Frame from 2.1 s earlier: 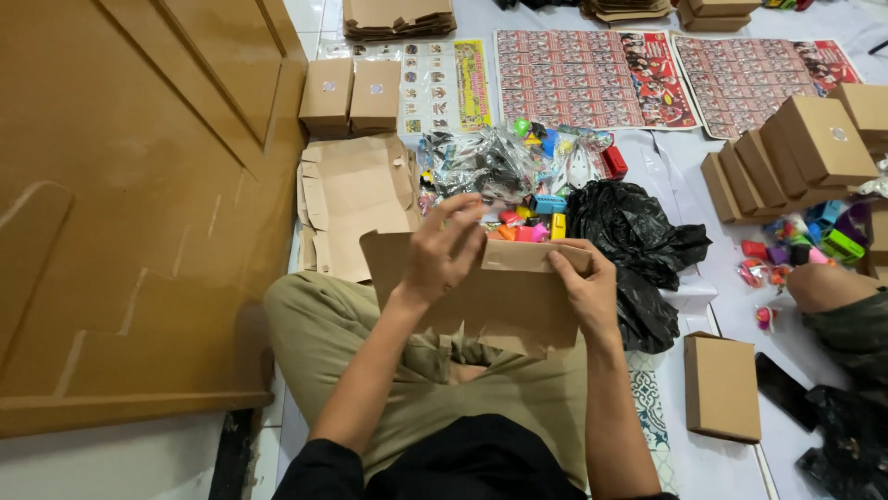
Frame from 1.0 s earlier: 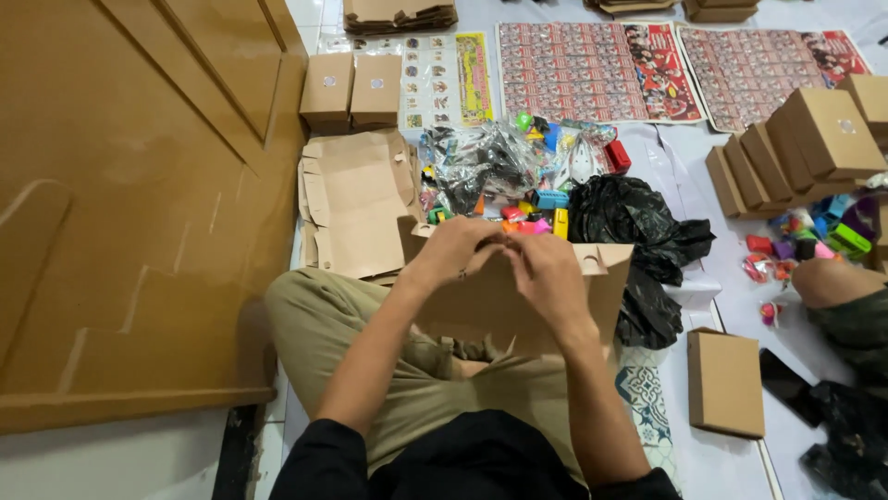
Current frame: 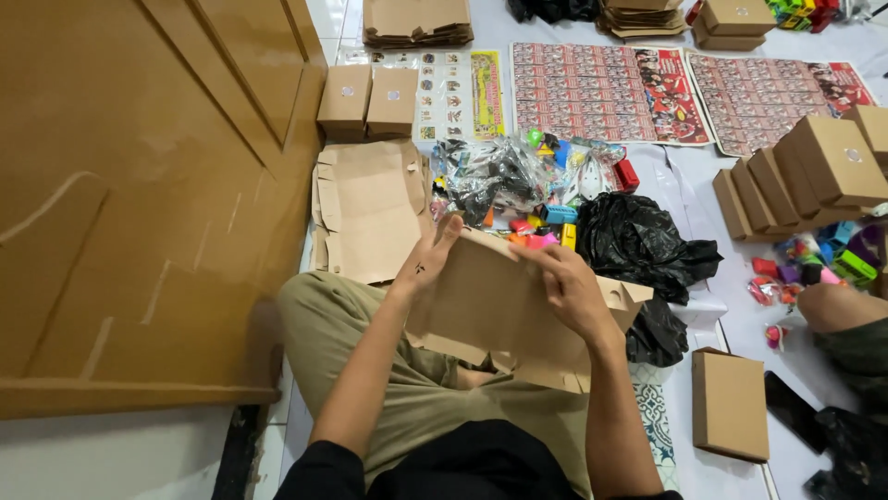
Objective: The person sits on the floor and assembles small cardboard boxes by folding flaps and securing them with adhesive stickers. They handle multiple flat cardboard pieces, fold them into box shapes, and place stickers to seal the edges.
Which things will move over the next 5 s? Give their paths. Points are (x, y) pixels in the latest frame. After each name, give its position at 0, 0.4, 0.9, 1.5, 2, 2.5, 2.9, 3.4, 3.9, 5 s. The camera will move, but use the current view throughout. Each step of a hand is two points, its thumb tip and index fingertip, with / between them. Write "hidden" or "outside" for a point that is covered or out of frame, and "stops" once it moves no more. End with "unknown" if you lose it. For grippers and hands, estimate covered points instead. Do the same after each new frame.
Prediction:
brown cardboard box blank: (516, 308) (517, 325) (517, 326) (515, 322) (519, 318) (524, 318) (524, 319) (522, 336) (524, 343) (448, 295)
left hand: (459, 209)/(453, 210) (484, 246)/(481, 251) (445, 254)/(463, 252) (456, 246)/(465, 243) (459, 268)/(476, 246) (470, 273)/(466, 248) (468, 283)/(464, 256) (470, 251)/(488, 242) (471, 254)/(479, 256) (525, 199)/(528, 185)
right hand: (548, 272)/(513, 249) (522, 263)/(514, 252) (524, 265)/(518, 260) (518, 264)/(514, 261) (525, 257)/(520, 251) (523, 256)/(518, 242) (504, 265)/(510, 236) (511, 265)/(498, 256) (508, 251)/(502, 246) (535, 239)/(533, 221)

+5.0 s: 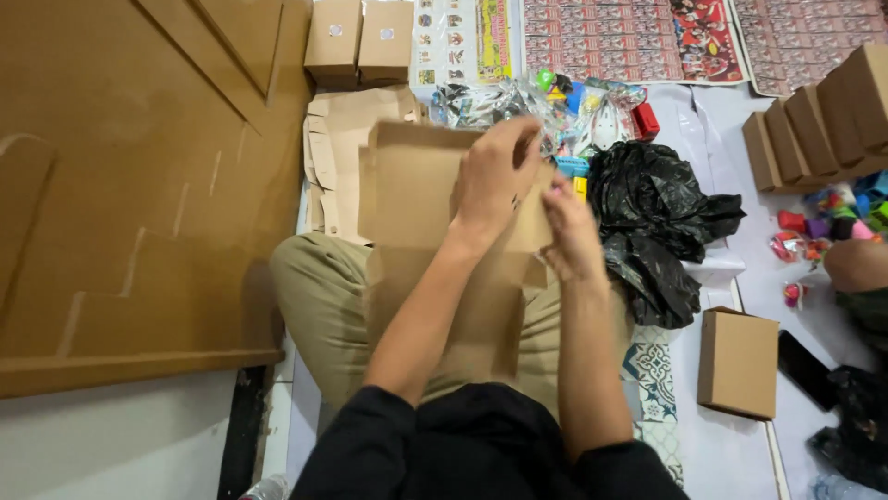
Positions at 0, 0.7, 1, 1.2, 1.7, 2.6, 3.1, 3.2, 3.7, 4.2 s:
brown cardboard box blank: (451, 250) (440, 318) (437, 318) (439, 318) (441, 315) stops
left hand: (535, 144)/(539, 129) (475, 234)/(472, 231) (481, 236)/(477, 231) (483, 236)/(479, 232) stops
right hand: (546, 189)/(544, 170) (496, 232)/(495, 230) stops

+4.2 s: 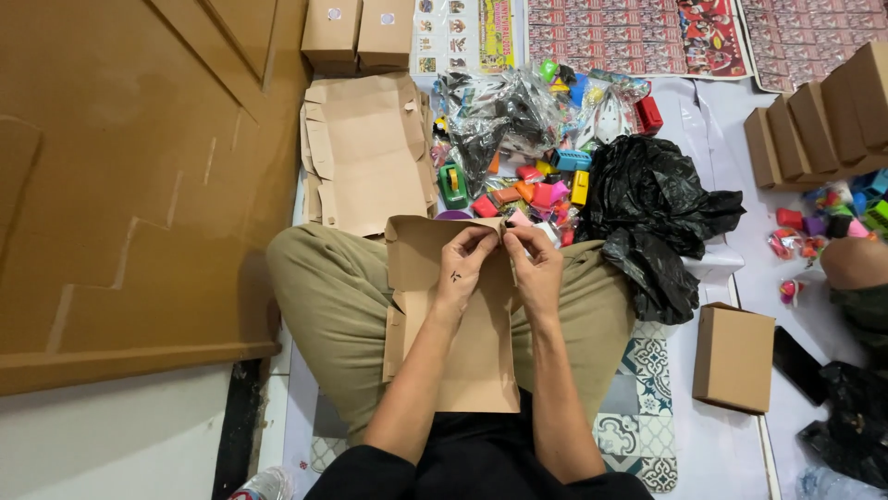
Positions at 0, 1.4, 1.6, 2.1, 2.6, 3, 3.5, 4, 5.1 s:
brown cardboard box blank: (452, 312) (454, 307) (455, 307) (457, 305) (456, 304) (457, 301) (457, 304) (480, 305) (484, 322)
left hand: (498, 236)/(495, 232) (496, 229)/(497, 224) (493, 228)/(495, 223) (510, 229)/(502, 228) (504, 228)/(501, 228) (510, 227)/(505, 232) (506, 233)/(513, 236) (445, 220)/(412, 190) (451, 250)/(437, 220)
right hand: (506, 236)/(508, 230) (502, 239)/(503, 229) (497, 242)/(505, 226) (508, 235)/(517, 226) (512, 234)/(524, 222) (510, 236)/(520, 228) (504, 246)/(516, 222) (550, 236)/(549, 230) (468, 239)/(470, 229)

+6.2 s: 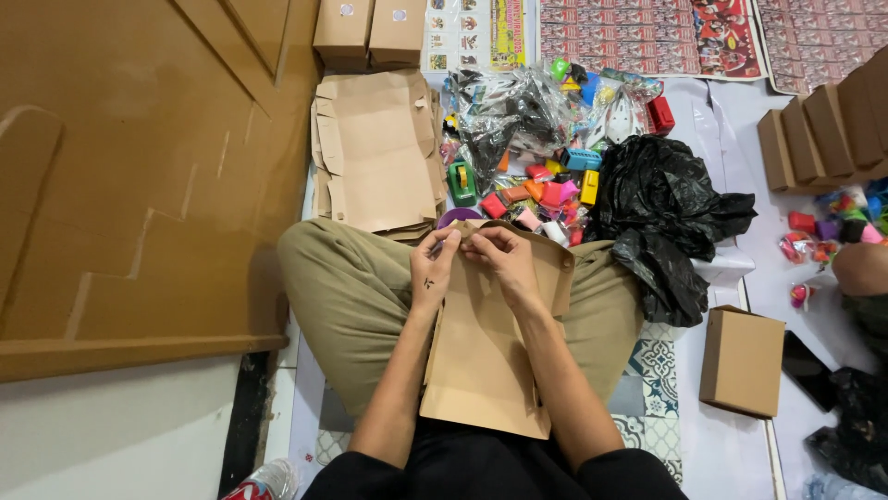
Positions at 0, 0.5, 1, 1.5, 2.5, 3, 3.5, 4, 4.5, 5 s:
brown cardboard box blank: (493, 326) (492, 327) (492, 327) (490, 326) (495, 329) (487, 338) (490, 345) (485, 336) (491, 320) (499, 316)
left hand: (458, 234)/(461, 233) (460, 235)/(462, 233) (463, 235)/(467, 232) (469, 239)/(467, 232) (454, 240)/(457, 234) (464, 238)/(466, 234) (472, 245)/(472, 243) (469, 242)/(470, 250) (444, 230)/(447, 218) (442, 230)/(442, 218)
right hand: (475, 237)/(474, 235) (474, 237)/(475, 235) (473, 235)/(476, 229) (472, 235)/(473, 233) (469, 241)/(468, 237) (495, 236)/(486, 227) (489, 239)/(490, 241) (502, 242)/(499, 241) (530, 237)/(552, 209) (555, 245)/(556, 245)

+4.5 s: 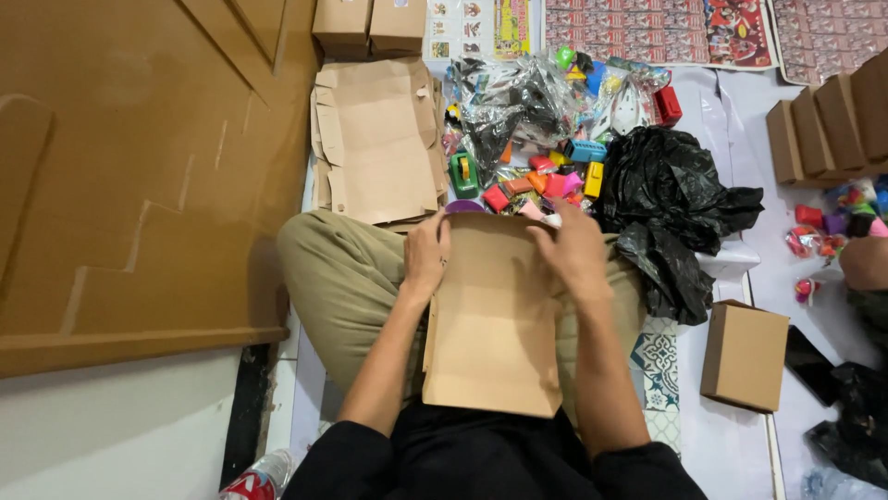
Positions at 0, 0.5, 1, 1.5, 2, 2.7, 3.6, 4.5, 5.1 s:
brown cardboard box blank: (493, 312) (500, 309) (498, 303) (512, 265) (494, 229) (525, 220) (520, 243) (522, 236) (522, 243)
left hand: (445, 222)/(449, 209) (443, 221)/(444, 209) (442, 218)/(438, 201) (461, 241)/(457, 199) (420, 208)/(427, 190) (457, 236)/(450, 197) (471, 233)/(469, 221) (474, 240)/(449, 191) (491, 245)/(490, 211)
right hand: (532, 229)/(555, 201) (558, 238)/(558, 238) (560, 224)/(560, 229) (607, 205)/(597, 206) (556, 219)/(564, 202) (587, 218)/(589, 207) (549, 214)/(558, 197) (576, 206)/(575, 207) (570, 211)/(588, 180)

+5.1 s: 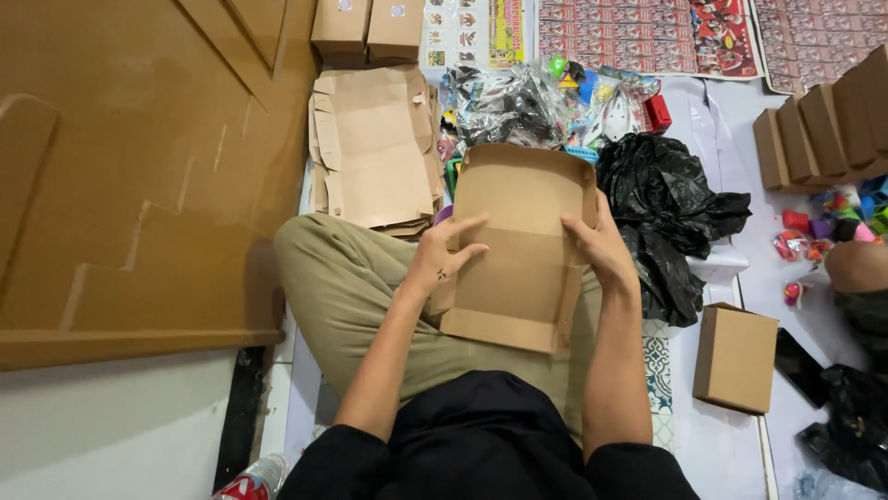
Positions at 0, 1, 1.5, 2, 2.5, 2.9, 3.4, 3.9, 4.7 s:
brown cardboard box blank: (518, 247) (509, 247) (519, 255) (530, 252) (530, 273) (533, 276) (535, 255) (536, 263) (534, 264)
left hand: (487, 249)/(487, 216) (485, 221)/(474, 204) (518, 227)/(509, 224) (465, 222)/(465, 191) (477, 245)/(479, 217) (467, 249)/(484, 233) (484, 255)/(487, 239) (478, 248)/(474, 247) (482, 251)/(471, 241)
right hand: (565, 216)/(581, 186) (547, 227)/(555, 220) (538, 226)/(545, 225) (577, 208)/(576, 210) (511, 242)/(510, 217) (503, 251)/(502, 236) (480, 242)/(487, 245) (489, 245)/(489, 243) (491, 248)/(489, 243)

